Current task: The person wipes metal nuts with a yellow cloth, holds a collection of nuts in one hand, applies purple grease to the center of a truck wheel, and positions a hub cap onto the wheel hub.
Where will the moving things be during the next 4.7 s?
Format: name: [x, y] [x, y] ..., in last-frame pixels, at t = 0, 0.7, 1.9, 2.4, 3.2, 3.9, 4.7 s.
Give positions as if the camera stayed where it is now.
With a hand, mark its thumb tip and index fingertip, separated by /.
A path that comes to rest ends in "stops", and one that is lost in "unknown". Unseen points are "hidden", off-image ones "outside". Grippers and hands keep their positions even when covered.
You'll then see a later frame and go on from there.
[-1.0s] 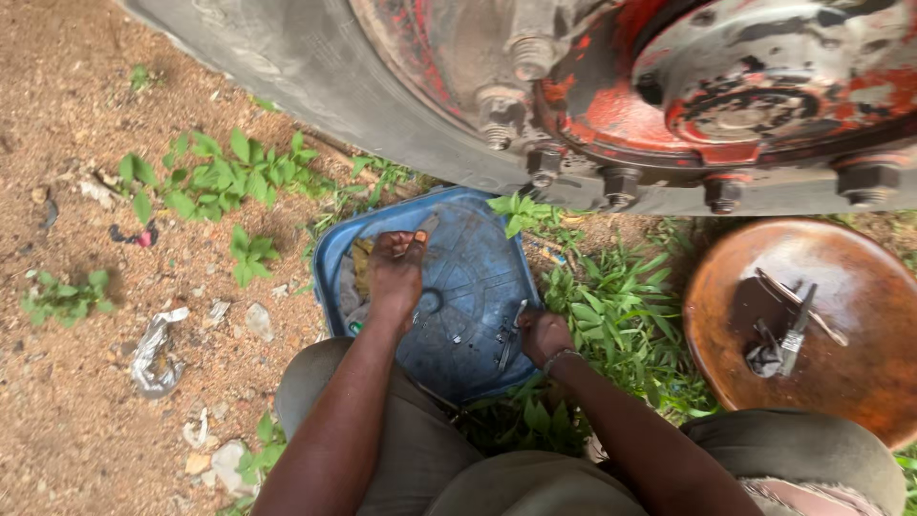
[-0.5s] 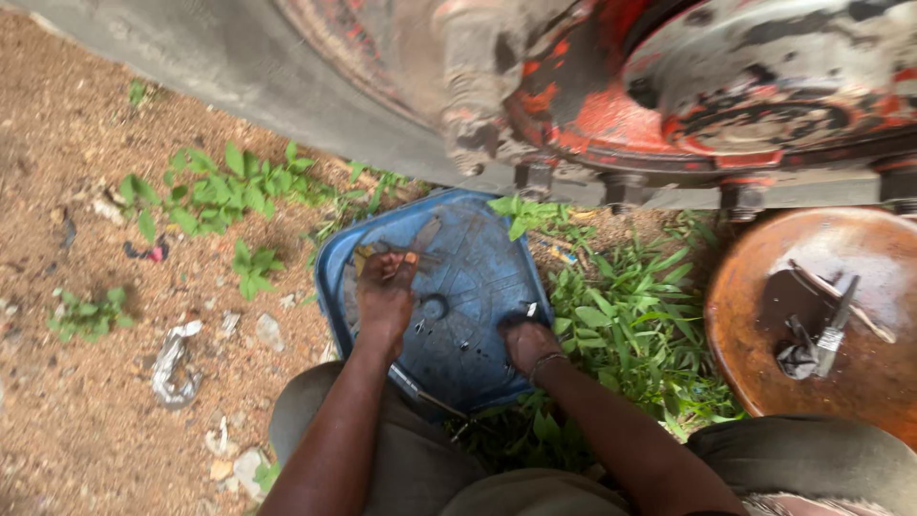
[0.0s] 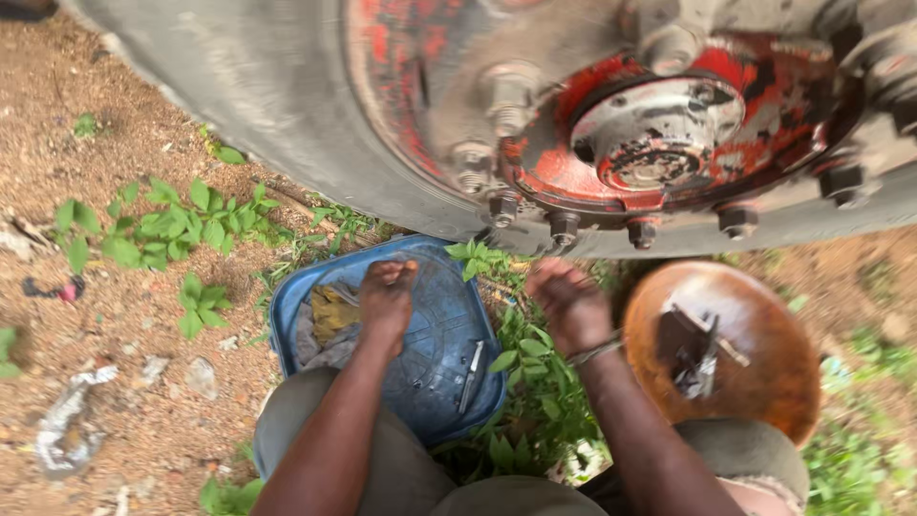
left hand: [413, 267]/[403, 270] [448, 232]/[437, 240] [446, 233]/[437, 239] [445, 239]/[435, 242] [450, 248]/[438, 254] [441, 246]/[429, 254] [431, 251]/[421, 258]
right hand: [545, 280]/[545, 272] [631, 165]/[639, 161] [640, 156]/[654, 150] [629, 156]/[633, 144] [628, 156]/[620, 157] [626, 149]/[618, 157] [629, 165]/[626, 166]

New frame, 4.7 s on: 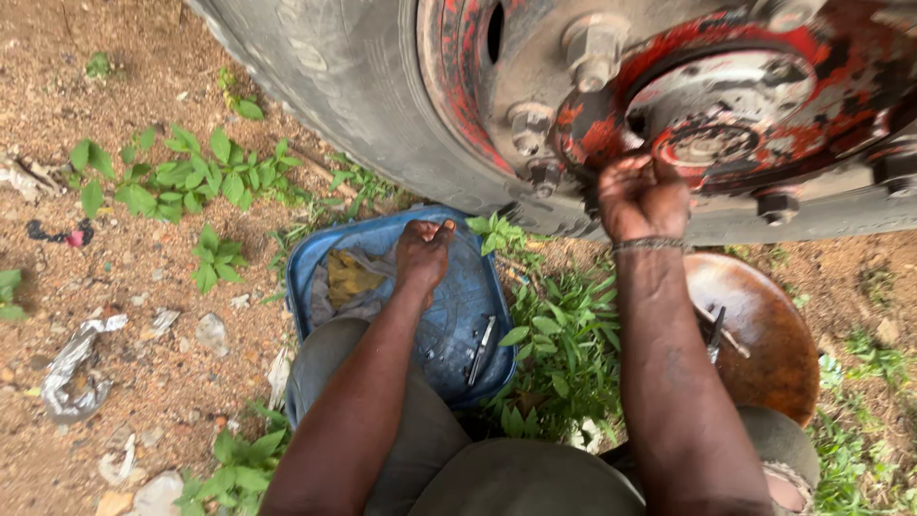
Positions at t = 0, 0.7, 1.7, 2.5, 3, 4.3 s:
yellow and grey rag: [348, 282] [348, 282] [342, 284] [290, 345] [376, 382] [516, 340]
left hand: [451, 223]/[440, 230] [429, 229]/[420, 237] [343, 285]/[337, 285] [272, 384]/[269, 376] [366, 390]/[362, 377] [516, 336]/[509, 336]
right hand: [657, 152]/[656, 153] [664, 159]/[657, 159] [526, 352]/[522, 347] [487, 368]/[485, 355] [447, 341]/[419, 364] [755, 365]/[627, 307]

